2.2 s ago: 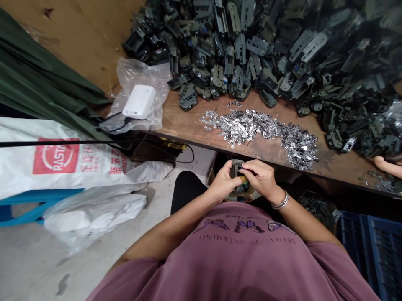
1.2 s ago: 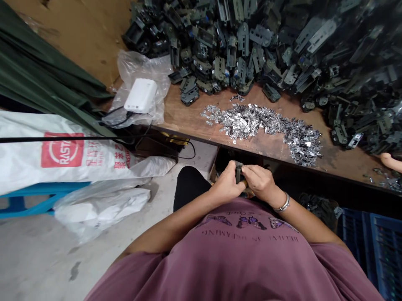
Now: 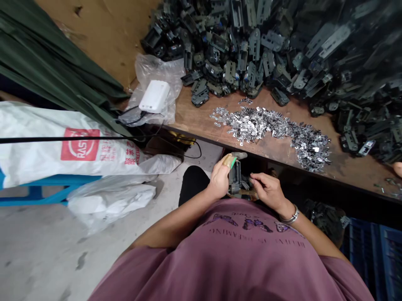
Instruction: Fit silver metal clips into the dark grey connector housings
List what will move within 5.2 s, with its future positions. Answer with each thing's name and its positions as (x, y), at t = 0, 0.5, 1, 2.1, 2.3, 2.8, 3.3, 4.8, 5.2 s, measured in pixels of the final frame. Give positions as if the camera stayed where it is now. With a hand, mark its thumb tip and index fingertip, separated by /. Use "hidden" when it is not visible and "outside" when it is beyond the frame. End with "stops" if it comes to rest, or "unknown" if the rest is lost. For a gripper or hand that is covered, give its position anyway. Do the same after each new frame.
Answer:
dark grey connector housing: (279, 96) (279, 96) (281, 96) (260, 167) (254, 165) (254, 166) (255, 165) (254, 170) (254, 172)
silver metal clip: hidden hidden hidden hidden hidden hidden (286, 135) (261, 169) (263, 171)
left hand: (231, 159)/(240, 164) (247, 172)/(239, 178) (243, 165)/(240, 165) (263, 179)/(257, 173) (259, 177)/(252, 172) (261, 177)/(255, 176) (262, 177)/(255, 176) (263, 183)/(255, 171) (261, 183)/(254, 169)
right hand: (253, 180)/(248, 179) (260, 169)/(256, 168) (280, 107)/(288, 99) (288, 136)/(287, 137) (289, 136)/(287, 137) (289, 136)/(289, 136) (287, 137)/(287, 139) (269, 176)/(260, 176) (269, 177)/(263, 172)

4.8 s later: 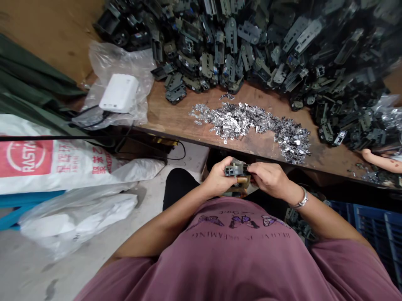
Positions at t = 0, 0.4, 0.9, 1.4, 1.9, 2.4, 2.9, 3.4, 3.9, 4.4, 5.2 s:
dark grey connector housing: (236, 170) (235, 172) (235, 172) (237, 169) (231, 171) (232, 175) (232, 175) (233, 175) (242, 170) (243, 166) (230, 166)
silver metal clip: hidden hidden hidden hidden hidden (265, 141) (264, 145) (270, 149) (266, 155) (246, 163) hidden
left hand: (249, 181)/(241, 169) (247, 181)/(239, 168) (246, 180)/(239, 165) (242, 169)/(243, 160) (239, 164)/(236, 163) (241, 167)/(237, 166) (242, 167)/(238, 167) (242, 166)/(238, 166) (250, 169)/(249, 161) (249, 173)/(246, 166) (237, 164)/(236, 166)
right hand: (254, 174)/(245, 174) (254, 174)/(248, 170) (249, 167)/(245, 161) (264, 138)/(261, 135) (268, 150)/(265, 149) (268, 143)/(265, 144) (266, 146)/(266, 146) (274, 151)/(273, 154) (266, 156)/(266, 158) (248, 165)/(243, 166) (250, 176)/(245, 174)

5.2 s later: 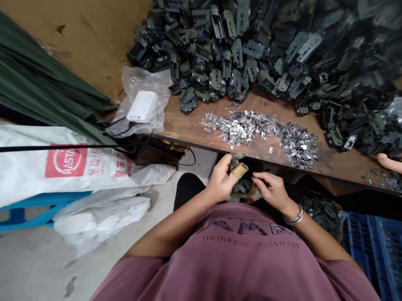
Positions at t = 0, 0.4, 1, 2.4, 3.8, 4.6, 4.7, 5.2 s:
dark grey connector housing: (235, 169) (228, 178) hidden hidden hidden hidden hidden hidden
dark grey connector housing: (335, 138) (335, 138) (334, 133) (245, 163) (254, 165) (252, 177) stops
silver metal clip: hidden hidden hidden (281, 142) (277, 154) (262, 175) (263, 176) hidden
left hand: (241, 166)/(241, 169) (232, 159)/(235, 167) (237, 165)/(234, 166) (257, 169)/(249, 165) (264, 172)/(255, 164) (260, 187)/(255, 176) stops
right hand: (255, 180)/(250, 178) (255, 179)/(251, 178) (332, 138)/(339, 133) (283, 146)/(282, 148) (282, 158)/(277, 158) (271, 181)/(262, 181) stops

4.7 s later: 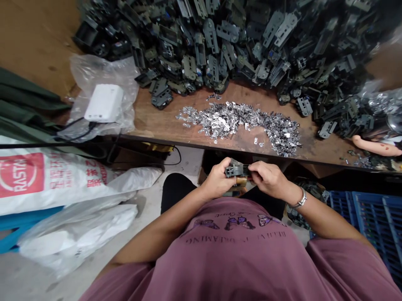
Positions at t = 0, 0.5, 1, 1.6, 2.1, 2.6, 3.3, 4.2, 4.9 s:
dark grey connector housing: (235, 171) (237, 173) (227, 172) (228, 174) (228, 171) (227, 172) (225, 166) hidden hidden
silver metal clip: (256, 141) (256, 141) (256, 141) (256, 141) (253, 140) (251, 142) (229, 165) hidden hidden
left hand: (244, 180)/(238, 170) (244, 181)/(239, 172) (237, 181)/(230, 170) (234, 181)/(234, 170) (232, 166)/(232, 159) (232, 167)/(230, 162) (231, 173)/(228, 166) unknown
right hand: (255, 172)/(247, 171) (254, 173)/(246, 172) (249, 172)/(246, 165) (239, 173)/(233, 163) (256, 139)/(258, 142) (253, 143)/(254, 145) (233, 166)/(227, 166) (235, 177)/(231, 177) (295, 125)/(295, 120)

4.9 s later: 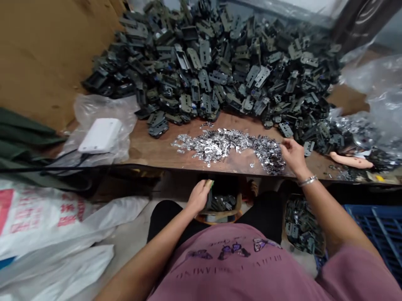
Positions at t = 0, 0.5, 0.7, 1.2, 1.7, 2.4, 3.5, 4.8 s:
dark grey connector housing: (286, 130) (287, 130) (287, 131) (252, 151) (226, 184) (230, 194) (223, 200) (213, 198)
silver metal clip: (252, 165) (252, 165) (252, 165) (252, 165) (250, 166) (241, 189) (232, 197) hidden
left hand: (211, 183)/(211, 188) (230, 196)/(228, 195) (234, 196)/(232, 197) (227, 179)/(232, 187) (236, 191)/(229, 187) (238, 201)/(236, 189) (233, 207)/(229, 197) (224, 205)/(218, 193)
right hand: (280, 146)/(280, 142) (287, 134)/(291, 132) (288, 133)/(289, 135) (259, 153)/(255, 150) (253, 164)/(256, 165) (244, 191)/(243, 195) (240, 201)/(234, 202) (225, 193)/(222, 189)

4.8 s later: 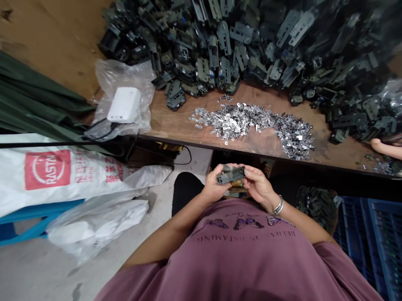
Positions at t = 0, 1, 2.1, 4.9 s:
left hand: (241, 183)/(235, 171) (229, 165)/(227, 165) (242, 168)/(240, 162) unknown
right hand: (243, 172)/(240, 167) (264, 145)/(261, 142) (261, 148)/(263, 151) (331, 147)/(339, 140)

